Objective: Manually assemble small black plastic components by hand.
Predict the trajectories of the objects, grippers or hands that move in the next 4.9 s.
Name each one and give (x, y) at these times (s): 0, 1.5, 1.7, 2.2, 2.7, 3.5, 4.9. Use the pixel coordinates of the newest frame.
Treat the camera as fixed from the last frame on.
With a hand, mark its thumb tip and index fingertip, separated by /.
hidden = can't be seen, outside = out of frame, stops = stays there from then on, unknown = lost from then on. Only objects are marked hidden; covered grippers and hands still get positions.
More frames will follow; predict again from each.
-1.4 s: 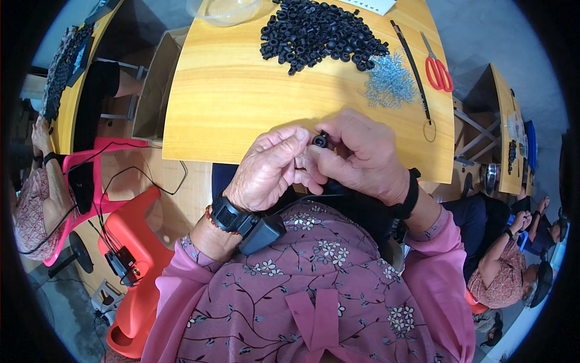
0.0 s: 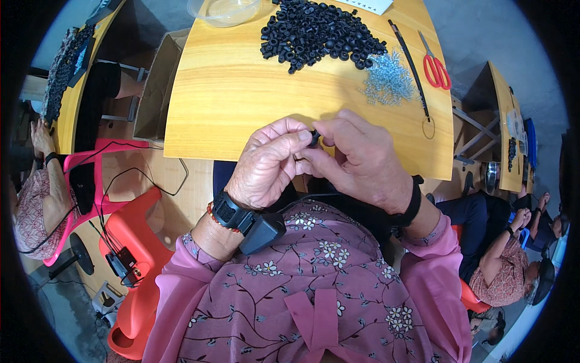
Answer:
left hand: (301, 133)/(311, 131) (295, 125)/(316, 137) (295, 127)/(317, 137) (298, 127)/(319, 134) (299, 125)/(316, 132) (303, 128)/(313, 143) (304, 127)/(318, 137)
right hand: (316, 155)/(321, 134) (324, 142)/(321, 122) (317, 154)/(316, 125) (312, 155)/(317, 136) (308, 151)/(308, 123) (313, 149)/(329, 135) (322, 147)/(318, 125)

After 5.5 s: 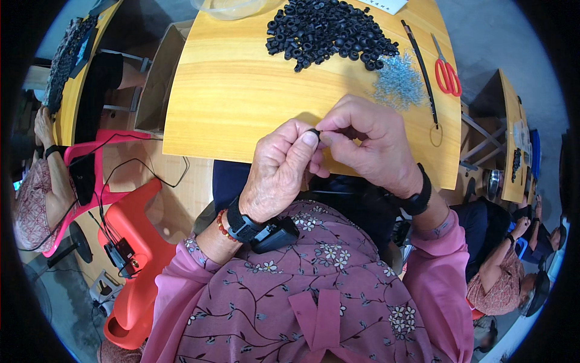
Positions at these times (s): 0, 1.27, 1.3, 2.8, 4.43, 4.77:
left hand: (311, 134)/(320, 148) (308, 138)/(315, 156) (308, 138)/(315, 157) (302, 129)/(320, 138) (305, 129)/(310, 136) (307, 118)/(312, 126)
right hand: (329, 135)/(329, 137) (325, 147)/(328, 145) (324, 147)/(328, 146) (320, 158)/(320, 119) (310, 149)/(308, 115) (317, 140)/(314, 105)

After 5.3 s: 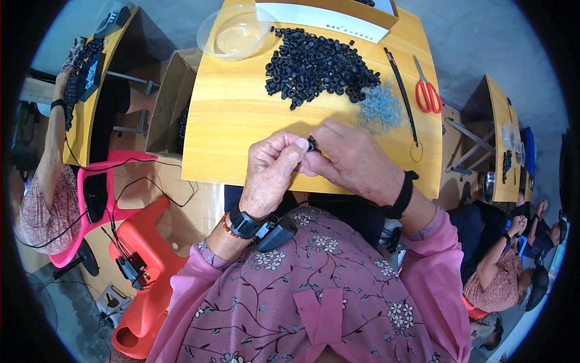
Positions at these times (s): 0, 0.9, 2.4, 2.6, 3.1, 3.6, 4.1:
round black plastic housing: hidden hidden hidden hidden (287, 103) (295, 110) (309, 144)
left hand: (300, 142)/(308, 148) (299, 136)/(305, 142) (280, 113)/(280, 98) (295, 110)/(293, 92) (296, 106)/(295, 94) (298, 116)/(294, 107) (313, 145)/(312, 139)
right hand: (310, 160)/(323, 150) (304, 155)/(314, 141) (331, 177)/(332, 169) (331, 178)/(332, 169) (330, 179)/(331, 169) (331, 177)/(332, 169) (376, 147)/(376, 140)

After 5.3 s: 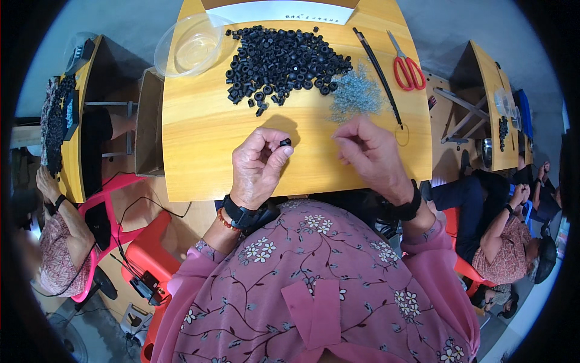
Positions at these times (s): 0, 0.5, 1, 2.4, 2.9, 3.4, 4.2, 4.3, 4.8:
round black plastic housing: (285, 142) (287, 144) (279, 142) (268, 139) (270, 139) stops
small black plastic insert: hidden hidden hidden (295, 139) (296, 141) (288, 132) (277, 132) (277, 133) hidden
tiny metal spring: (333, 138) (291, 142) hidden hidden hidden hidden hidden hidden hidden
left hand: (291, 150)/(285, 140) (289, 151)/(284, 140) (282, 148)/(276, 139) (272, 144)/(268, 136) (271, 143)/(269, 132) (272, 143)/(269, 132) (273, 144)/(267, 137) stops
right hand: (341, 142)/(341, 140) (300, 145)/(300, 141) (288, 144)/(291, 140) (300, 142)/(294, 134) (304, 143)/(294, 132) (294, 138)/(289, 125) (285, 135)/(279, 126) (286, 134)/(279, 126) (283, 135)/(276, 132)

